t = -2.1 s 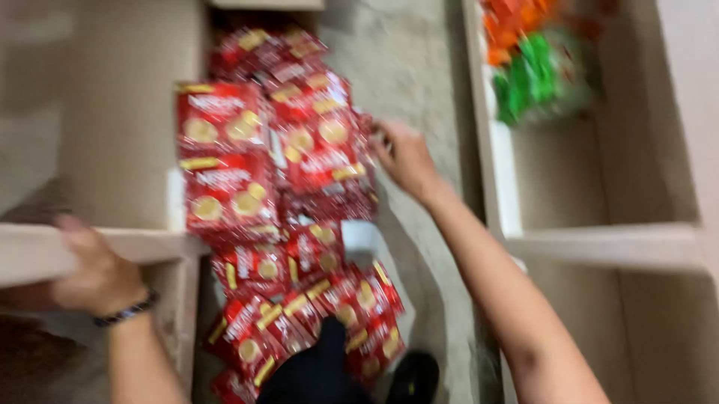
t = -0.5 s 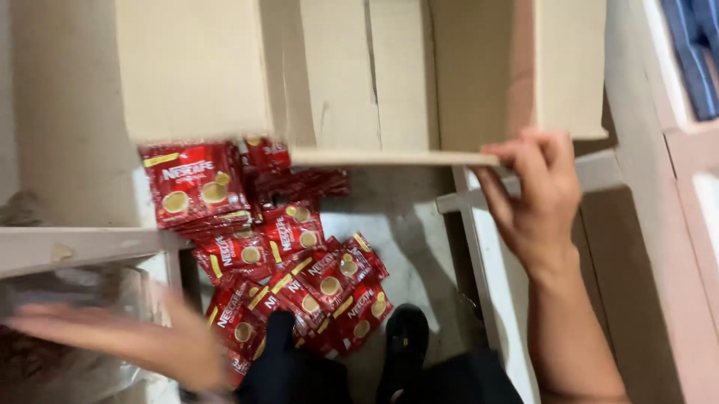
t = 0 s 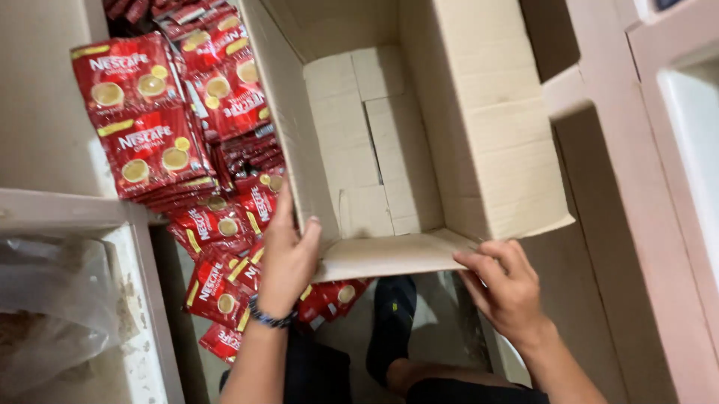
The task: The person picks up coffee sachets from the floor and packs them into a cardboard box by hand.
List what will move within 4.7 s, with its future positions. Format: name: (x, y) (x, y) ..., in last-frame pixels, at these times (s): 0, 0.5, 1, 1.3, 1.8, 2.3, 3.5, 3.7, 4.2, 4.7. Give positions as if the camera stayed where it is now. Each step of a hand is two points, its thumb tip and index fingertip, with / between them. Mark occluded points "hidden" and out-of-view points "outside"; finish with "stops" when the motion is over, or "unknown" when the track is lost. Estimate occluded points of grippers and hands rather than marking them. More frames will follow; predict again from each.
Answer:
open cardboard box: (393, 140) (421, 284) outside stops
bunch of red Nescafe sachet strips: (328, 297) (328, 297) (313, 271) (299, 289) outside (352, 402) outside outside outside outside
left hand: (316, 218)/(284, 172) (355, 206)/(322, 173) (306, 283)/(303, 273) (296, 285)/(293, 288) outside/(194, 369) (326, 335)/(303, 303) outside outside (181, 387)/(195, 345) outside/(82, 377)
right hand: (460, 267)/(461, 255) (449, 250)/(460, 219) (340, 270)/(341, 245) (328, 317)/(319, 277) (264, 371)/(259, 268) unknown

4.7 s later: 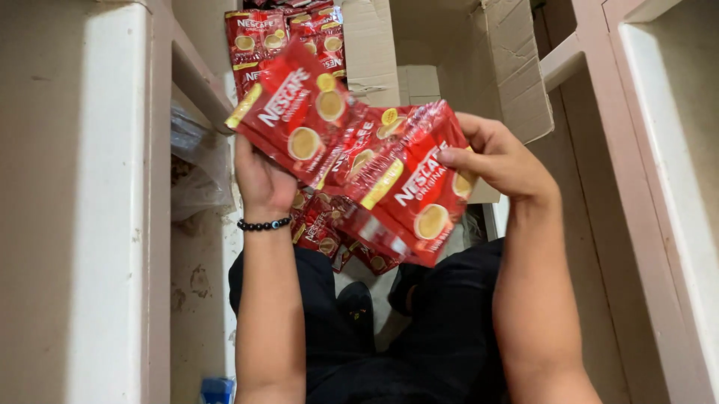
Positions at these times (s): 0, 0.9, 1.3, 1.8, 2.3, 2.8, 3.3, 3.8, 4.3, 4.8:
bunch of red Nescafe sachet strips: (359, 157) (321, 147) (312, 138) (345, 180) (311, 154) (380, 166) (451, 149) (357, 169) (334, 144) (324, 131)
left hand: (241, 120)/(266, 98) (266, 92)/(256, 66) (237, 95)/(224, 79) (267, 138)/(254, 122) (273, 133)/(254, 113) (315, 176)/(299, 139) (371, 226)/(366, 183) (246, 136)/(275, 112) (253, 107)/(289, 92) (286, 110)/(274, 76)
right hand: (442, 156)/(425, 128) (373, 197)/(358, 170) (396, 206)/(386, 193) (455, 198)/(425, 132) (383, 217)/(357, 171) (437, 123)/(421, 78) (538, 86)/(516, 61) (471, 127)/(451, 118) (401, 194)/(381, 133) (381, 155)/(365, 147)

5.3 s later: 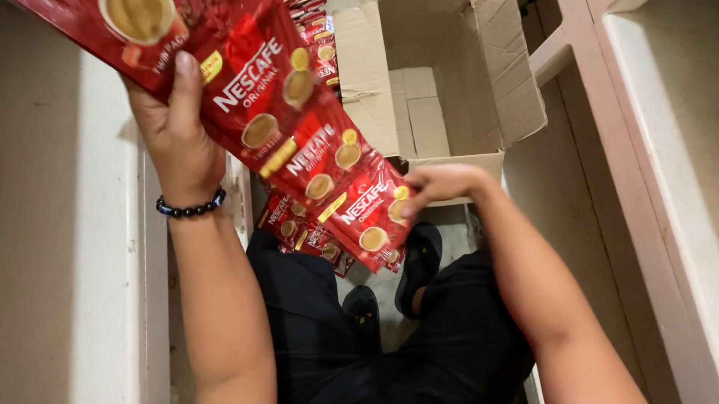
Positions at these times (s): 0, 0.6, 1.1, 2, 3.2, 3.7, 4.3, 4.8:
bunch of red Nescafe sachet strips: (286, 129) (334, 133) (353, 162) (345, 143) (326, 150) (346, 107) (432, 59) (406, 138)
left hand: (183, 64)/(168, 32) (307, 165)/(306, 142) (327, 206)/(332, 178) (347, 185)/(343, 167) (314, 165)/(312, 154) (389, 185)/(352, 144) (427, 53)/(407, 41) (395, 140)/(383, 129)
right hand: (406, 218)/(394, 212) (415, 143)/(420, 88) (417, 112)/(439, 64) (382, 110)/(367, 95) (457, 80)/(385, 92) (348, 139)/(364, 94) (456, 34)/(454, 34) (423, 115)/(418, 113)

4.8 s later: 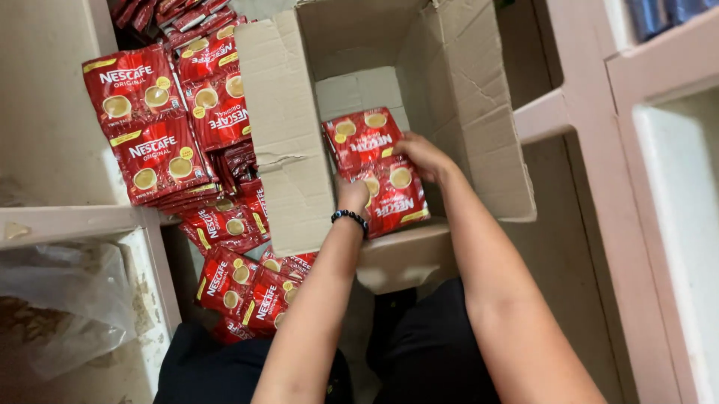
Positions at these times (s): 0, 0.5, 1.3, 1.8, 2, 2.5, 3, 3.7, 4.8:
bunch of red Nescafe sachet strips: (376, 171) (358, 171) (337, 193) (337, 193) (337, 193) (337, 193) (337, 193) hidden hidden
folded red Nescafe sachet strip: (249, 292) (249, 292) (244, 292) (256, 286) (243, 309) (201, 316) (406, 165) (376, 177) (378, 177)
folded red Nescafe sachet strip: hidden hidden hidden hidden hidden hidden (270, 317) (270, 317) (298, 289)
left hand: (361, 180)/(345, 162) (361, 180)/(343, 175) (276, 310)/(250, 323) (267, 305)/(281, 299) (213, 327)/(243, 289) (182, 355)/(174, 319) (379, 158)/(359, 125) (383, 189)/(357, 183) (281, 288)/(266, 274)
right hand: (396, 148)/(389, 139) (376, 190)/(374, 176) (284, 292)/(282, 284) (263, 288)/(283, 274) (231, 311)/(249, 278) (238, 293)/(229, 233) (444, 131)/(439, 120) (386, 198)/(386, 180) (329, 287)/(339, 275)

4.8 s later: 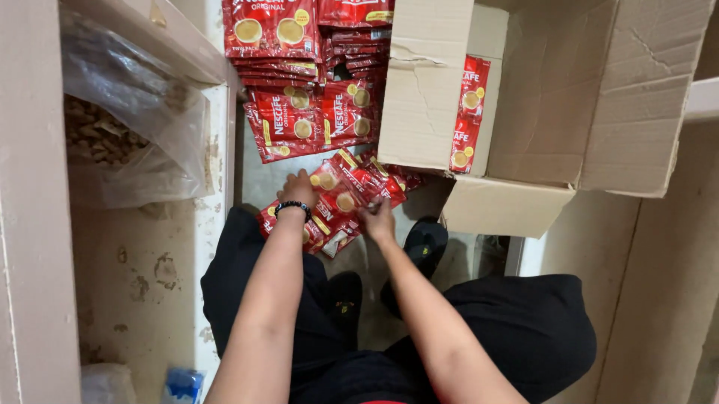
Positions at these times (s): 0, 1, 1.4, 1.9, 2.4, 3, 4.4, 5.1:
folded red Nescafe sachet strip: (335, 200) (344, 199) (345, 202) (326, 159) (368, 107) (552, 107) (502, 106) (502, 106)
long red Nescafe sachet strip: hidden (356, 219) (356, 219) (356, 219) (356, 219) (356, 219) (360, 194) (352, 192)
left hand: (317, 193)/(305, 175) (319, 184)/(302, 181) (333, 169)/(334, 174) (288, 137)/(296, 135) (308, 117)/(302, 78) (523, 162)/(516, 117) (340, 182)/(327, 183) (329, 153)/(331, 163)
right hand: (360, 210)/(373, 202) (364, 205)/(365, 204) (364, 205)/(356, 195) (345, 190)/(346, 166) (399, 98)/(418, 56) (555, 94)/(562, 74) (383, 198)/(403, 193) (364, 183)/(372, 171)

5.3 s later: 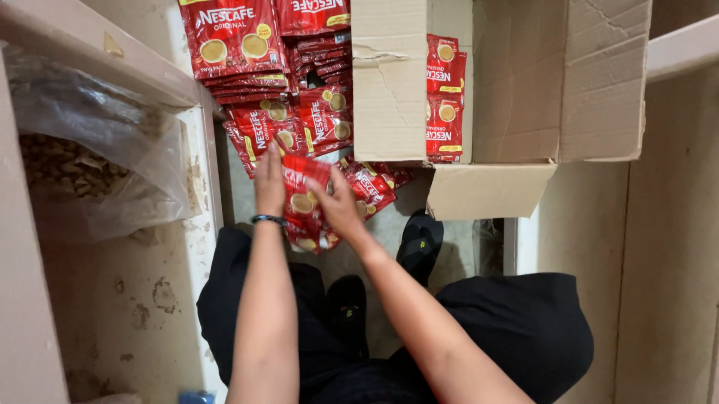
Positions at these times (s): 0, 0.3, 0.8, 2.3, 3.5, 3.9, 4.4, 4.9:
long red Nescafe sachet strip: (306, 200) (293, 183) (285, 100) (489, 287) (367, 202) (478, 88) (458, 245) (327, 182)
left hand: (271, 149)/(279, 148) (278, 162)/(274, 145) (278, 162)/(288, 168) (263, 175)/(259, 145) (163, 111)/(151, 38) (219, 214)/(257, 220) (243, 183)/(244, 150) (258, 210)/(272, 170)
right hand: (309, 180)/(310, 167) (305, 203)/(304, 181) (311, 122)/(309, 87) outside/(705, 302) (466, 138)/(488, 1) (644, 74)/outside outside/(683, 240) (398, 152)/(384, 75)

